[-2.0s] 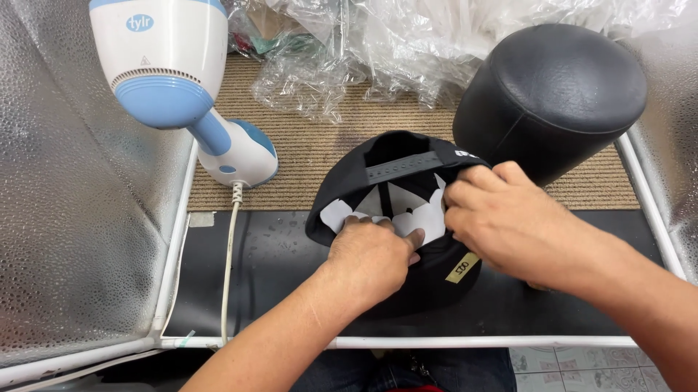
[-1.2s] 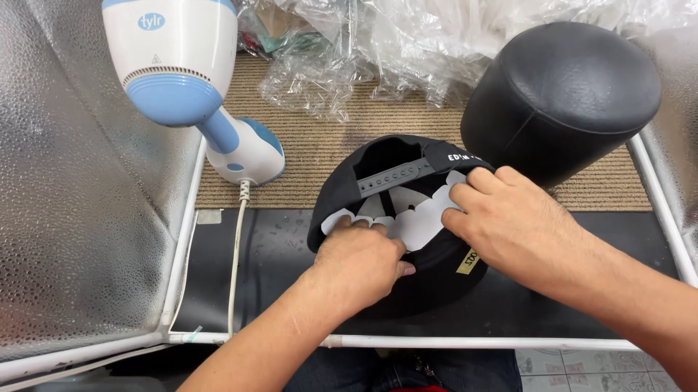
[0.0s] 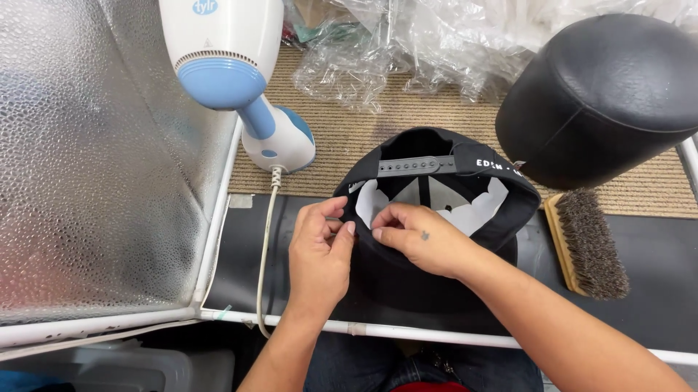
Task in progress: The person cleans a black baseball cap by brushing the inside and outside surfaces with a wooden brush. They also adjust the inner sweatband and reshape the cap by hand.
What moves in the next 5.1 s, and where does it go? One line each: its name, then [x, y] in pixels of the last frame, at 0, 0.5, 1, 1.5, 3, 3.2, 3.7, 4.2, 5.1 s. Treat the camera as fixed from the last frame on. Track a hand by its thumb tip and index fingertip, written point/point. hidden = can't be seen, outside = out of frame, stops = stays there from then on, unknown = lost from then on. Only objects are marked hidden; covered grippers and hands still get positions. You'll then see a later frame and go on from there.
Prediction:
black baseball cap: [434, 223] [428, 226] [431, 228] [429, 228] [452, 209] [454, 212] [448, 210] [435, 220] [449, 226]
left hand: [344, 225]/[341, 201] [342, 229]/[338, 208] [344, 228]/[348, 209] [345, 227]/[346, 206] [445, 224]/[467, 208] [453, 226]/[466, 213] [459, 225]/[466, 223] [423, 293]/[410, 212] [378, 221]/[357, 173]
right hand: [379, 234]/[374, 231] [366, 236]/[366, 221] [375, 232]/[371, 202] [372, 235]/[362, 205] [528, 211]/[494, 201] [520, 223]/[509, 226] [518, 204]/[508, 205] [474, 288]/[460, 213] [448, 199]/[437, 177]

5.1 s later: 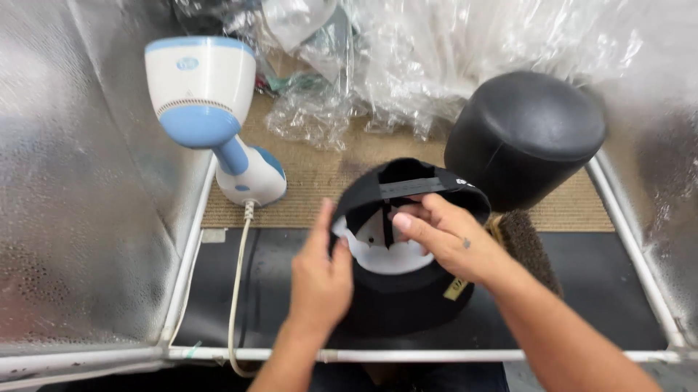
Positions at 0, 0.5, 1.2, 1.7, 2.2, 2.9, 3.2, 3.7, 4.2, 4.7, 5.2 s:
black baseball cap: [406, 245] [457, 285] [533, 134] [533, 156] [430, 192] [421, 193] [422, 195] [428, 199] [423, 203] [417, 199] [419, 207]
left hand: [345, 243]/[324, 202] [451, 282]/[443, 194] [518, 37]/[506, 52] [520, 50]/[498, 72] [379, 97]/[373, 122] [382, 98]/[373, 116] [382, 110]/[376, 112] [357, 142]/[361, 136] [443, 296]/[464, 283] [429, 294]/[457, 282] [390, 290]/[419, 259]
right hand: [403, 221]/[395, 203] [518, 340]/[481, 324] [630, 75]/[625, 61] [615, 77]/[609, 64] [479, 113]/[478, 104] [464, 113]/[456, 103] [460, 111]/[448, 99] [453, 106]/[438, 109] [452, 114]/[440, 118] [465, 157]/[469, 153] [423, 105]/[413, 103]

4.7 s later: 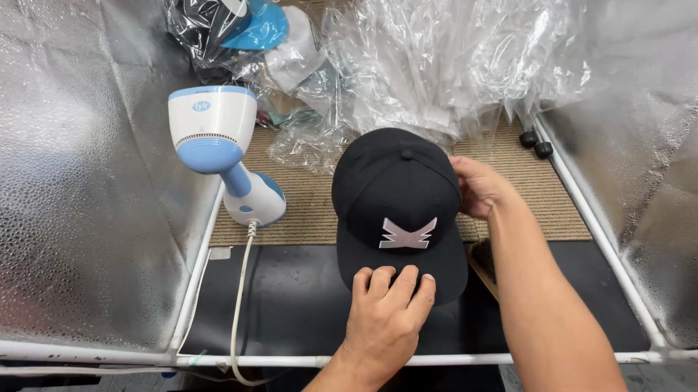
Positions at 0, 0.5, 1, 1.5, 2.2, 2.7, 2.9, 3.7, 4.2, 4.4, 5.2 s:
wooden bristle brush: [484, 268] [484, 268] [484, 268] [484, 268] [484, 268] [484, 268] [484, 268] [484, 268] [525, 272] [520, 270] [358, 309]
left hand: [402, 291]/[426, 280] [370, 292]/[394, 262] [328, 209]/[326, 202] [342, 191]/[341, 190] [354, 133]/[347, 130] [369, 168]/[364, 159] [412, 308]/[388, 262] [384, 297]/[403, 270] [392, 302]/[408, 274] [392, 301]/[407, 272] [384, 298]/[390, 275]
right hand: [440, 174]/[443, 170] [389, 129]/[386, 129] [421, 103]/[422, 111] [446, 147]/[440, 152] [434, 142]/[426, 136] [393, 141]/[398, 131] [367, 143]/[363, 142] [483, 276]/[503, 221] [530, 293]/[567, 234] [516, 290]/[552, 219] [373, 309]/[353, 272]

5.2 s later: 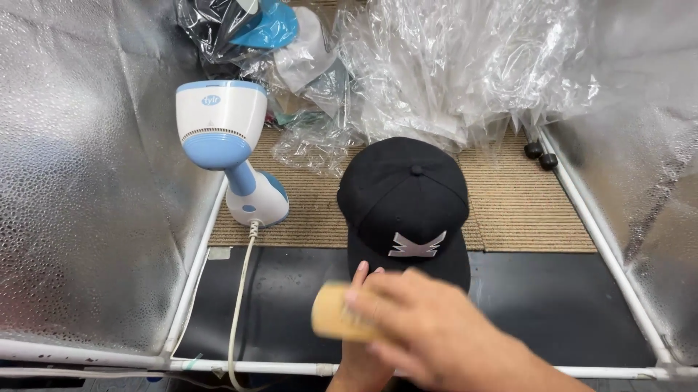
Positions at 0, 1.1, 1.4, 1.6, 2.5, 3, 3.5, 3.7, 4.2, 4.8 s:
wooden bristle brush: [365, 316] [411, 139] [430, 124] [430, 132] [477, 180] [444, 132] [481, 185] [501, 172] [521, 200] [495, 198]
left hand: [388, 305]/[395, 282] [450, 238]/[450, 211] [444, 241]/[449, 216] [441, 242]/[449, 220] [360, 164]/[358, 179] [419, 219]/[403, 197] [414, 224]/[397, 200] [413, 224]/[398, 200] [412, 226]/[397, 202] [411, 229]/[399, 208]
right hand: [381, 316]/[362, 277] [412, 148]/[408, 133] [427, 142]/[425, 127] [428, 148]/[422, 139] [475, 179]/[472, 179] [436, 137]/[435, 136] [461, 164]/[453, 165] [492, 178]/[490, 160] [512, 212]/[518, 196] [494, 198]/[493, 194]

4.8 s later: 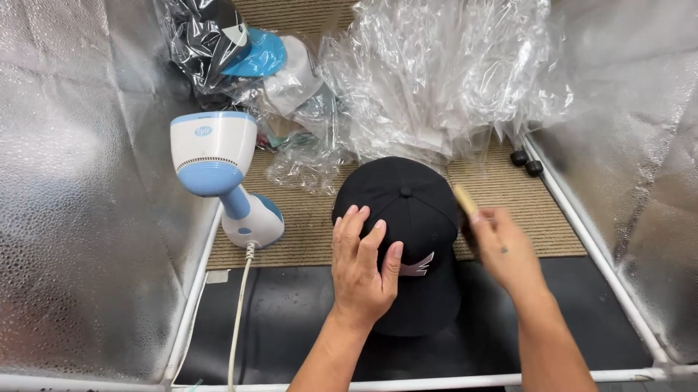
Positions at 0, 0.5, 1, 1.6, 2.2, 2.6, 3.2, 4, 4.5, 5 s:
wooden bristle brush: [467, 216] [463, 215] [392, 176] [360, 163] [328, 203] [336, 208] [323, 212] [326, 202] [394, 189] [401, 153]
left hand: [396, 247]/[383, 227] [393, 246]/[380, 228] [394, 185]/[372, 178] [375, 152]/[356, 157] [329, 204]/[336, 196] [338, 213]/[333, 214] [329, 214]/[315, 208] [332, 211]/[317, 201] [387, 199]/[371, 192] [416, 143]/[389, 162]
right hand: [475, 213]/[476, 208] [452, 194]/[452, 203] [407, 217]/[441, 158] [396, 263]/[442, 204] [405, 264]/[447, 207] [408, 267]/[448, 211] [408, 271]/[450, 211] stops

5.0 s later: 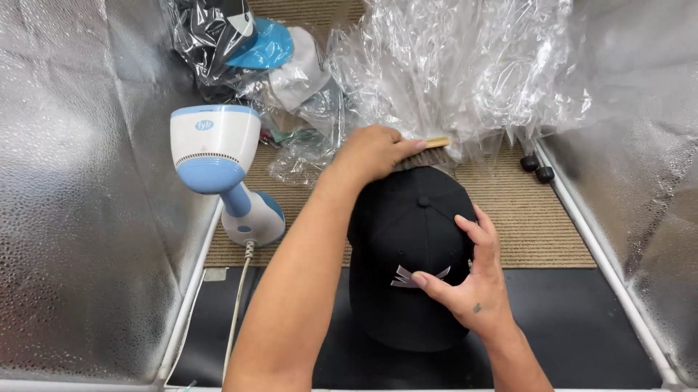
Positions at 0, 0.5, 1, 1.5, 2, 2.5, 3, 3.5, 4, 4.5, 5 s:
black baseball cap: [411, 256] [412, 258] [410, 252] [409, 240] [409, 254] [406, 270] [412, 275] [413, 274] [413, 272] [413, 272] [411, 267]
wooden bristle brush: [412, 155] [438, 185] [377, 163] [328, 224] [328, 227] [453, 218] [448, 171] [422, 166] [436, 218] [483, 250] [330, 311]
left hand: [429, 144]/[399, 163] [432, 170]/[408, 166] [397, 170]/[370, 157] [328, 228]/[319, 225] [331, 242]/[310, 225] [357, 320]/[309, 292] [385, 325]/[385, 309] [384, 331]/[383, 310] [387, 329]/[383, 307] [390, 328]/[385, 303] [395, 337]/[390, 322]
right hand: [419, 281]/[459, 222] [416, 277]/[463, 218] [416, 277]/[482, 212] [445, 193]/[446, 178] [445, 205]/[451, 178] [468, 244]/[476, 210] [436, 173]/[446, 158] [419, 168]/[424, 167] [456, 245]/[458, 214] [501, 248]/[495, 230] [344, 328]/[330, 310]

